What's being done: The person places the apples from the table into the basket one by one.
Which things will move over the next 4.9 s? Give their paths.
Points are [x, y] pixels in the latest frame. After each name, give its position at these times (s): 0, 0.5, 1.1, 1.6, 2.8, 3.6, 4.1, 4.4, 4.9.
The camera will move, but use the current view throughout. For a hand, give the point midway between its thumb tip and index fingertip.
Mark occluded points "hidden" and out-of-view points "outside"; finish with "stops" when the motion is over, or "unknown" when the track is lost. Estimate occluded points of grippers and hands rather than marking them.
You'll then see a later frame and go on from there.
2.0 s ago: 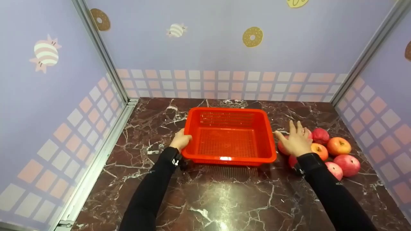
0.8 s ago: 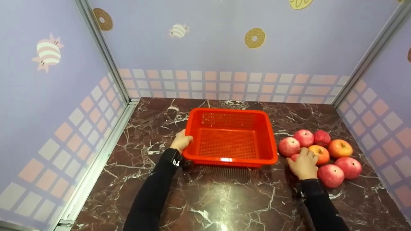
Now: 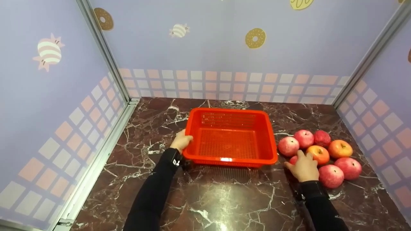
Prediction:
pink-red apple: [298, 164] [299, 163] [300, 159] [300, 148] [259, 121] [248, 118] [246, 119] [243, 121] [240, 127]
right hand: [288, 157] [290, 155] [292, 150] [293, 139] [250, 114] [239, 111] [237, 113] [234, 115] [230, 124]

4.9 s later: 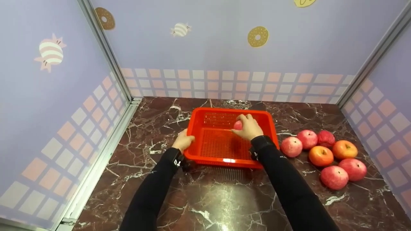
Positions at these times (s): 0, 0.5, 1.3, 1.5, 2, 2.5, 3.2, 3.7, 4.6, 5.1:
pink-red apple: [242, 127] [246, 133] [246, 137] stops
right hand: [232, 124] [235, 131] [237, 133] [237, 132] [238, 127] [238, 124] [241, 117] [245, 113] [269, 109] [284, 119]

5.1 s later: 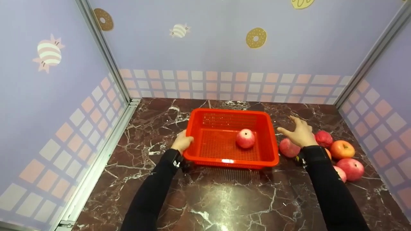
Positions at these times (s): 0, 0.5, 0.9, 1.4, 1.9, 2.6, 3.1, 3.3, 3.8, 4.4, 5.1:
pink-red apple: [290, 148] [290, 148] [290, 148] [288, 146] [288, 148] [288, 148] [288, 148] [288, 148] [289, 147] [290, 143] [291, 134]
right hand: [282, 120] [281, 128] [280, 134] [278, 139] [278, 143] [277, 143] [278, 143] [279, 143] [279, 142] [280, 137] [281, 128]

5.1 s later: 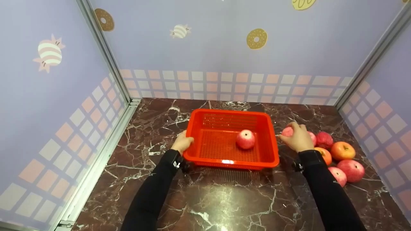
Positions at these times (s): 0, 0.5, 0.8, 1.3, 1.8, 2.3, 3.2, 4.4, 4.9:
pink-red apple: [291, 135] [285, 124] [277, 119] [259, 119] [242, 122] [231, 126] [222, 129] [227, 139] [228, 142]
right hand: [281, 129] [275, 118] [267, 115] [249, 114] [232, 118] [221, 122] [213, 129] [218, 139] [220, 138]

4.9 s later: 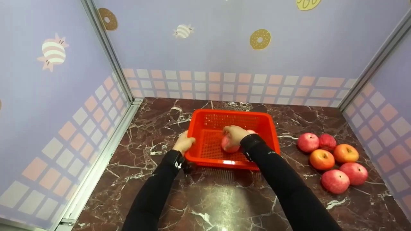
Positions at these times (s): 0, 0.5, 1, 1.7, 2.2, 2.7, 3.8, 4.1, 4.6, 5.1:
right hand: [222, 138] [220, 138] [220, 135] [226, 126] [239, 116] [258, 110] [293, 122] [298, 128] [298, 131] [296, 133]

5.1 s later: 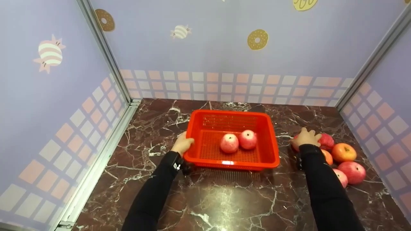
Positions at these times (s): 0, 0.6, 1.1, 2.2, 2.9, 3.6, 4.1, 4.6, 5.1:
pink-red apple: [301, 142] [298, 142] [296, 141] [295, 138] [289, 127] [282, 127] [272, 139] [263, 146] [258, 151]
right hand: [294, 133] [288, 137] [288, 134] [287, 129] [281, 118] [273, 120] [262, 133] [254, 142] [248, 147]

